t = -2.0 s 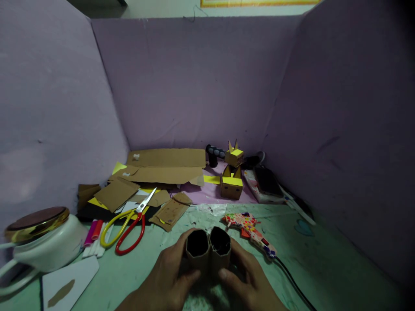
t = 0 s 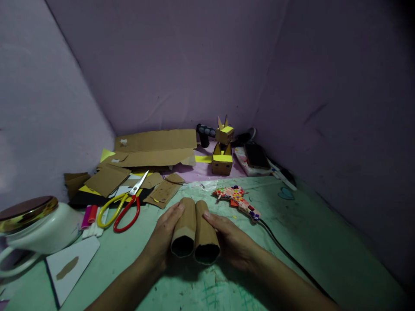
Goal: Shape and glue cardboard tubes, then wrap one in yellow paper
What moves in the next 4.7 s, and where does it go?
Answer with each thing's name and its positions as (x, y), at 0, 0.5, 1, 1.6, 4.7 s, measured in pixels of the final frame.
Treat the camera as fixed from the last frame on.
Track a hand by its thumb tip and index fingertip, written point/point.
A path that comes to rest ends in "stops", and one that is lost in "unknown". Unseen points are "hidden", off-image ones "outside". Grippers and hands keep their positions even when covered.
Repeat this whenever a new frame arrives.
brown cardboard tube: (185, 228) (187, 229) (164, 222) (222, 212) (218, 235)
brown cardboard tube: (206, 232) (207, 232) (189, 226) (196, 217) (165, 198)
right hand: (201, 212)/(191, 219) (203, 214)/(193, 209) (205, 224)/(205, 196) (215, 232)/(217, 211) (216, 256)/(205, 244)

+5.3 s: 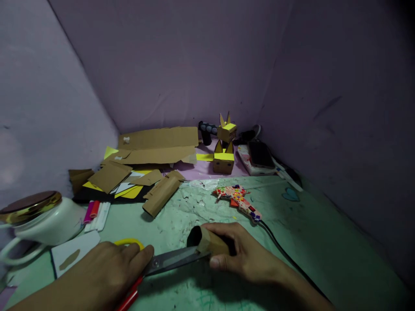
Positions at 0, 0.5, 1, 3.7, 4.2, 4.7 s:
brown cardboard tube: (209, 242) (208, 245) (200, 262) (206, 228) stops
scissors with red and yellow handles: (141, 269) (142, 272) hidden hidden (171, 268) (170, 271)
left hand: (130, 274)/(150, 266) (134, 276)/(146, 280) unknown
right hand: (208, 267)/(201, 255) (208, 273)/(199, 258) (199, 299)/(193, 279) (202, 249)/(195, 222) (206, 248)/(197, 220) (203, 249)/(197, 218)

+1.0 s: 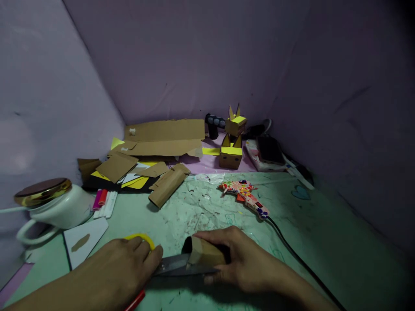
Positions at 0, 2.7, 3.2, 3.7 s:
brown cardboard tube: (205, 253) (211, 221) stops
right hand: (204, 289)/(198, 269) (207, 241)/(201, 214) (211, 240)/(202, 213) (208, 241)/(203, 211)

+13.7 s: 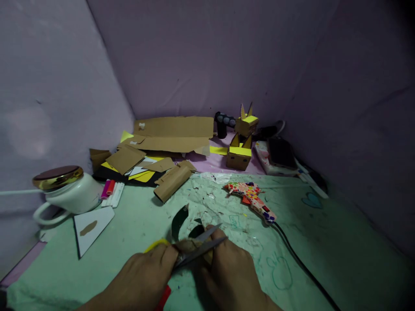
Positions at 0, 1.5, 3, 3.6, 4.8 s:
brown cardboard tube: (202, 243) (222, 211) (222, 206) (218, 213) (217, 193)
brown cardboard tube: (172, 183) (172, 183) (172, 183) (177, 177) (169, 164)
scissors with red and yellow handles: (174, 262) (173, 212) (153, 194) (164, 181) (148, 176)
left hand: (159, 280)/(174, 272) (172, 212)/(173, 215) (160, 192)/(157, 187) (174, 182)/(165, 173) (169, 171)/(158, 168)
right hand: (206, 265)/(199, 242) (216, 229)/(213, 201) (220, 207)/(218, 194) (217, 206)/(215, 196) (205, 199)/(203, 185)

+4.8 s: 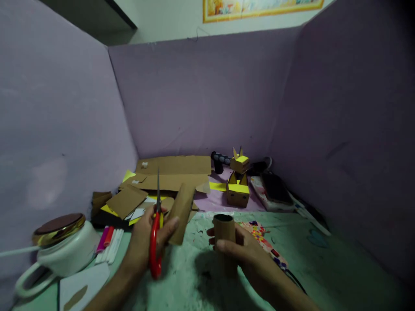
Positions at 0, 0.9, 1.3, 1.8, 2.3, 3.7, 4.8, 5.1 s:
brown cardboard tube: (226, 242) (228, 246) (230, 249) (227, 249) (224, 252) (274, 212) (229, 245) (225, 248)
brown cardboard tube: (181, 213) (211, 237) (211, 242) (201, 240) (199, 241) (199, 239) (203, 239) (204, 238)
scissors with red and yellow handles: (157, 225) (190, 246) (191, 249) (185, 250) (184, 247) stops
left hand: (178, 218)/(165, 214) (211, 242)/(198, 235) (212, 250)/(199, 236) (208, 267)/(199, 246) (210, 263)/(198, 251) (196, 246)/(198, 236) unknown
right hand: (216, 250)/(211, 232) (219, 229)/(213, 226) (217, 236)/(214, 226) (207, 270)/(215, 235) (208, 273)/(214, 243) (267, 218)/(274, 209) (213, 264)/(217, 240) (207, 263)/(212, 241)

